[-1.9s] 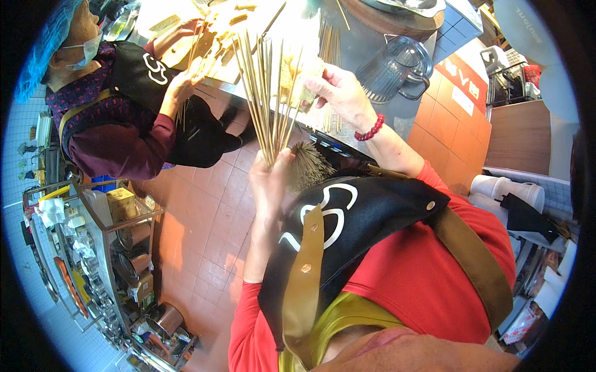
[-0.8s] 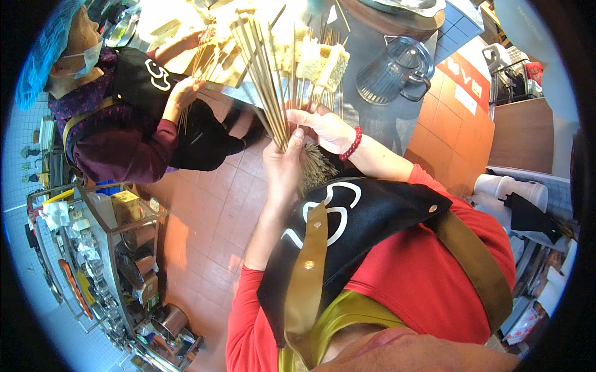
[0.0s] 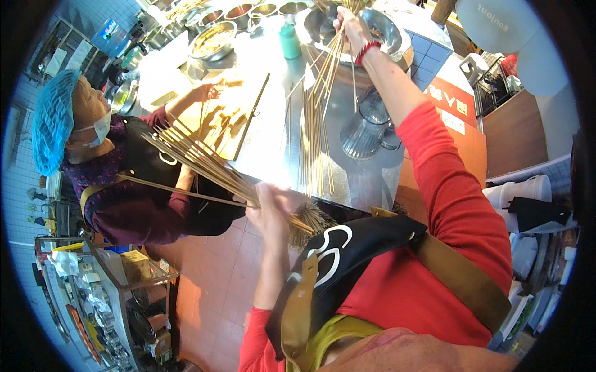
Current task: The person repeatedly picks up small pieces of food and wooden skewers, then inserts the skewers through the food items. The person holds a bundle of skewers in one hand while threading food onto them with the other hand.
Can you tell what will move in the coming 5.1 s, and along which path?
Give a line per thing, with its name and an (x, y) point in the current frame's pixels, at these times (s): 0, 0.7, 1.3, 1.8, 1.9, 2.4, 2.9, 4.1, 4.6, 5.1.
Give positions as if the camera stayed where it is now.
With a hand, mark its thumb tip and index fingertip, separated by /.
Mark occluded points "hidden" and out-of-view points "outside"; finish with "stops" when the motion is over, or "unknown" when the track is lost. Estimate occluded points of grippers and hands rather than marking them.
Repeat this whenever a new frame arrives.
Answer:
bundle of bare wooden skewers: (216, 173) (216, 159) (219, 159) (231, 166) (234, 169) (258, 216) (259, 213) (242, 207) (246, 206) (250, 203)
bunch of skewers loaded with tofu pieces: (331, 51) outside hidden hidden hidden hidden hidden hidden hidden hidden
pale tofu piece: hidden hidden hidden hidden hidden hidden (228, 74) (281, 141) (281, 139) (284, 144)
left hand: (259, 184)/(272, 186) (259, 178)/(271, 180) (261, 179)/(271, 176) (263, 194)/(266, 188) (265, 197)/(266, 191) (282, 234)/(289, 231) (278, 231)/(283, 225) (267, 245)/(270, 239) (271, 243)/(273, 237) (273, 241)/(275, 235)
right hand: (342, 9)/(334, 17) outside outside (280, 11)/(283, 8) (263, 38)/(267, 34) (236, 75)/(241, 73) (234, 66)/(233, 63) (285, 132)/(270, 135) (286, 134)/(272, 135) (279, 154)/(272, 154)

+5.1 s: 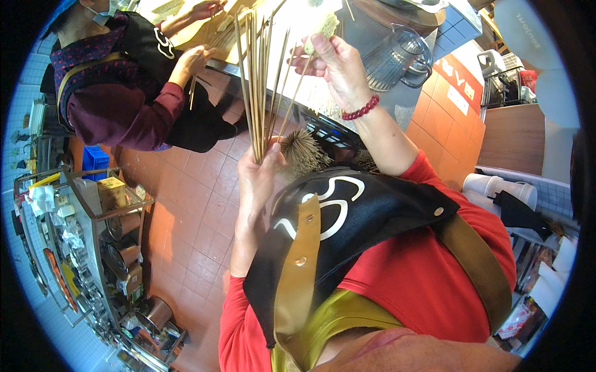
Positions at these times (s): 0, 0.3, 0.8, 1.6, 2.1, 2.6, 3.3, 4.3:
bundle of bare wooden skewers: (258, 98) (255, 96) (257, 99) (253, 83) (232, 89) (228, 87) (239, 92) (243, 90)
pale tofu piece: (322, 30) (313, 49) (312, 62) (302, 52) hidden hidden hidden hidden
single wooden skewer: (296, 91) (293, 97) (295, 99) (292, 88) outside hidden hidden hidden
left hand: (278, 147)/(281, 141) (277, 145)/(280, 141) (279, 149)/(281, 143) (283, 134)/(285, 123) (264, 122)/(268, 120) (261, 121)/(266, 120) (272, 120)/(278, 121) (272, 122)/(279, 120)
right hand: (318, 36)/(302, 42) (315, 47)/(295, 52) (318, 46)/(303, 49) (283, 107)/(274, 114) outside outside outside outside

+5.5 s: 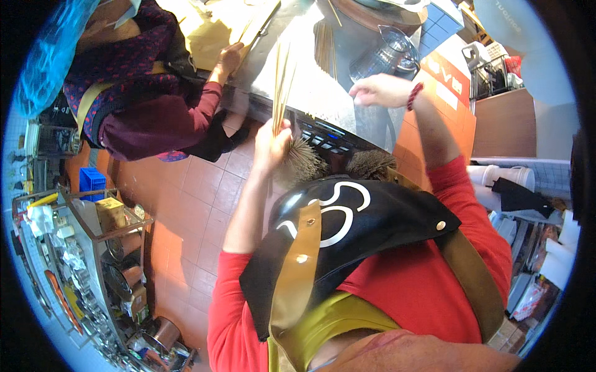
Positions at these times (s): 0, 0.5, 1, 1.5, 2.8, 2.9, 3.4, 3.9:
bundle of bare wooden skewers: (280, 93) (287, 56) hidden hidden hidden hidden hidden hidden
loose pile of wooden skewers: (326, 60) (326, 60) (325, 63) (306, 55) (295, 59) stops
left hand: (289, 129)/(289, 124) (289, 62)/(277, 61) (335, 75)/(313, 52) (303, 72)/(281, 55) (317, 75)/(313, 60) (317, 83)/(314, 71) (322, 154)/(327, 149) (305, 180)/(309, 174)
right hand: (358, 97)/(355, 92) (357, 122)/(361, 108) stops

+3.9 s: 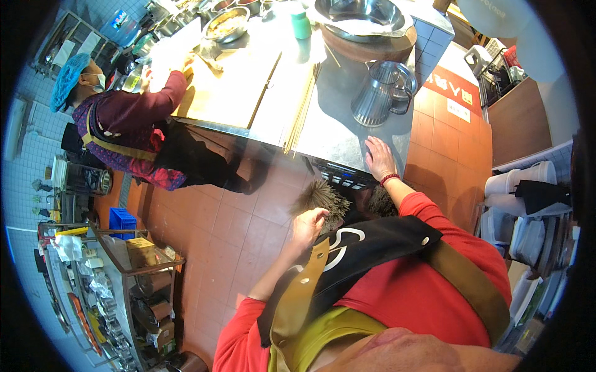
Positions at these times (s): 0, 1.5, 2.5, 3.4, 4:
left hand: (322, 217)/(325, 212) (334, 215)/(336, 209) (325, 214)/(327, 209) stops

